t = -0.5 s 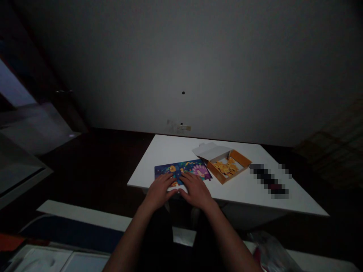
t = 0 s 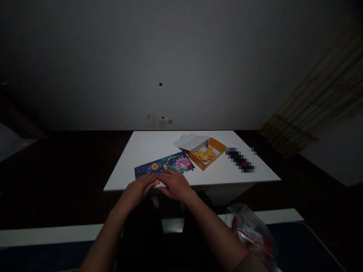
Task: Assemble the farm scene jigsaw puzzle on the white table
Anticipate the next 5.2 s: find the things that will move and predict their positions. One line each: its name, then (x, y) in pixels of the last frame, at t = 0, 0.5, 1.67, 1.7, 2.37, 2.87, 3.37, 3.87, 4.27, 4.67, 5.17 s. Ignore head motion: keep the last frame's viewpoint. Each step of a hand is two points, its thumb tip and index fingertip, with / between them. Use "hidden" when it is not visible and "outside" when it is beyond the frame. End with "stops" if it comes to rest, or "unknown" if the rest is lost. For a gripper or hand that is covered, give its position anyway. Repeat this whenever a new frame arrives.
left hand: (154, 184)/(160, 177) (150, 173)/(153, 171) (176, 181)/(176, 171) (176, 183)/(177, 173) (173, 179)/(175, 177) (177, 166)/(178, 172) (206, 149)/(206, 145) (199, 192)/(199, 177) (194, 175)/(196, 176) (189, 171)/(192, 169) (187, 174)/(189, 174)
right hand: (161, 188)/(155, 178) (160, 188)/(156, 181) (217, 149)/(219, 146) (218, 148)/(220, 145) (185, 184)/(180, 178) (187, 164)/(185, 165) (213, 148)/(214, 144) (212, 146)/(209, 144) (210, 150)/(209, 149) (205, 164)/(201, 162) (194, 187)/(189, 178)

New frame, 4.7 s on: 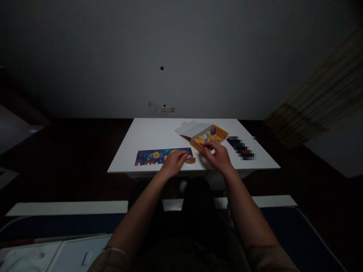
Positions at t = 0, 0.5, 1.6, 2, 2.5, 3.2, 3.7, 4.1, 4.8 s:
blue floral jigsaw puzzle: (161, 156) (161, 156) (159, 150) (161, 150) (165, 147) (162, 148) (170, 143) (169, 146) (167, 147)
left hand: (188, 156)/(191, 155) (186, 158)/(188, 159) (155, 172)/(154, 158) (153, 174)/(157, 167) (157, 167)/(160, 165) (186, 137)/(185, 140) (175, 163)/(176, 153) (166, 171)/(170, 161) (168, 163)/(172, 159)
right hand: (204, 149)/(200, 147) (192, 171)/(187, 163) (162, 166)/(161, 155) (161, 176)/(155, 163) (162, 168)/(157, 165) (184, 149)/(184, 145) (213, 136)/(214, 132) (177, 166)/(172, 158) (175, 160)/(173, 159)

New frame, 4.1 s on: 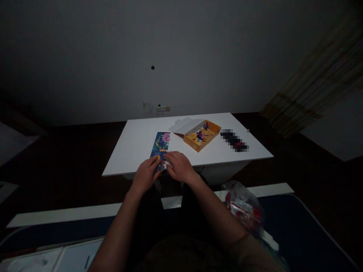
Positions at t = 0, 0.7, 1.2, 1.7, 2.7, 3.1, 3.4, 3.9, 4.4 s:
left hand: (161, 171)/(163, 160) (161, 162)/(165, 158) (185, 153)/(187, 152) (187, 151)/(189, 147) (163, 167)/(166, 157) (158, 171)/(163, 164) (159, 168)/(163, 164) (159, 163)/(162, 161) (160, 162)/(162, 162)
right hand: (170, 165)/(164, 157) (168, 159)/(166, 158) (190, 150)/(189, 150) (204, 135)/(203, 132) (211, 127)/(212, 122) (174, 170)/(169, 162) (171, 169)/(166, 165) (170, 166)/(166, 164) (167, 161)/(166, 160)

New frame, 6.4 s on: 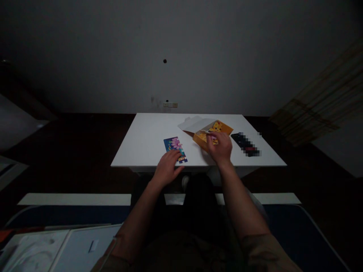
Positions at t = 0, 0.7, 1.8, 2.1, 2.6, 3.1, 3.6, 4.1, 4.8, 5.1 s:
blue floral jigsaw puzzle: (175, 148) (176, 148) (176, 152) (176, 149) (177, 153) (174, 158) (177, 154) (178, 154) (191, 153) (208, 147)
left hand: (182, 167)/(183, 155) (182, 164)/(181, 158) (175, 159)/(177, 157) (181, 153)/(185, 150) (181, 160)/(185, 151) (172, 167)/(177, 161) (172, 152)/(175, 150) (179, 166)/(180, 154) (186, 151)/(189, 149) (205, 144)/(207, 145)
right hand: (208, 137)/(208, 135) (184, 163)/(180, 159) (185, 155)/(182, 154) (186, 152)/(185, 149) (210, 139)/(210, 135) (182, 168)/(177, 158) (186, 148)/(183, 148) (210, 138)/(211, 132) (199, 152)/(195, 151) (219, 145)/(215, 142)

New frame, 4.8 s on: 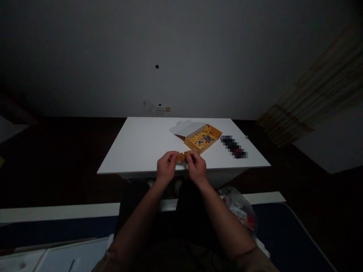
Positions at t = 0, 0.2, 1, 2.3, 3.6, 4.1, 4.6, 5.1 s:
blue floral jigsaw puzzle: (181, 157) (197, 151) hidden hidden hidden hidden hidden hidden
yellow cardboard puzzle box: (203, 139) (203, 139) (203, 137) (200, 155) (290, 233) (288, 236) stops
clear plastic bag: hidden hidden hidden (265, 263) (265, 263) (265, 263) outside (184, 154)
bunch of multicolored puzzle pieces: hidden hidden hidden (263, 262) (263, 262) (263, 262) outside (173, 157)
left hand: (176, 156)/(179, 154) (195, 148)/(197, 150) (179, 132)/(180, 135) (193, 165)/(189, 154) (176, 160)/(175, 154) (178, 163)/(178, 156) (178, 163)/(178, 157) (163, 146)/(174, 147)
right hand: (189, 156)/(185, 155) (207, 149)/(205, 146) (211, 145)/(208, 142) (206, 174)/(205, 167) (279, 239)/(285, 238) outside (291, 254)/(291, 245) (197, 135)/(193, 132)

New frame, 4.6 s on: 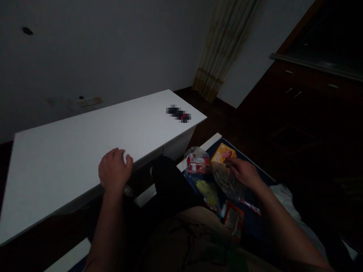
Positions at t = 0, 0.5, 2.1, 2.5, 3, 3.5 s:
clear plastic bag: (228, 181) (126, 146) (112, 114) (114, 107) (109, 100) (97, 100)
bunch of multicolored puzzle pieces: (226, 184) (117, 155) (118, 122) (120, 119) (126, 119) (125, 125)
left hand: (130, 157)/(127, 151) (95, 149)/(113, 143) (99, 95)/(102, 102) (98, 83)/(101, 92) (102, 75)/(100, 79) (88, 71)/(86, 78)
right hand: (229, 168)/(227, 163) (125, 117)/(118, 115) (142, 125)/(139, 123) stops

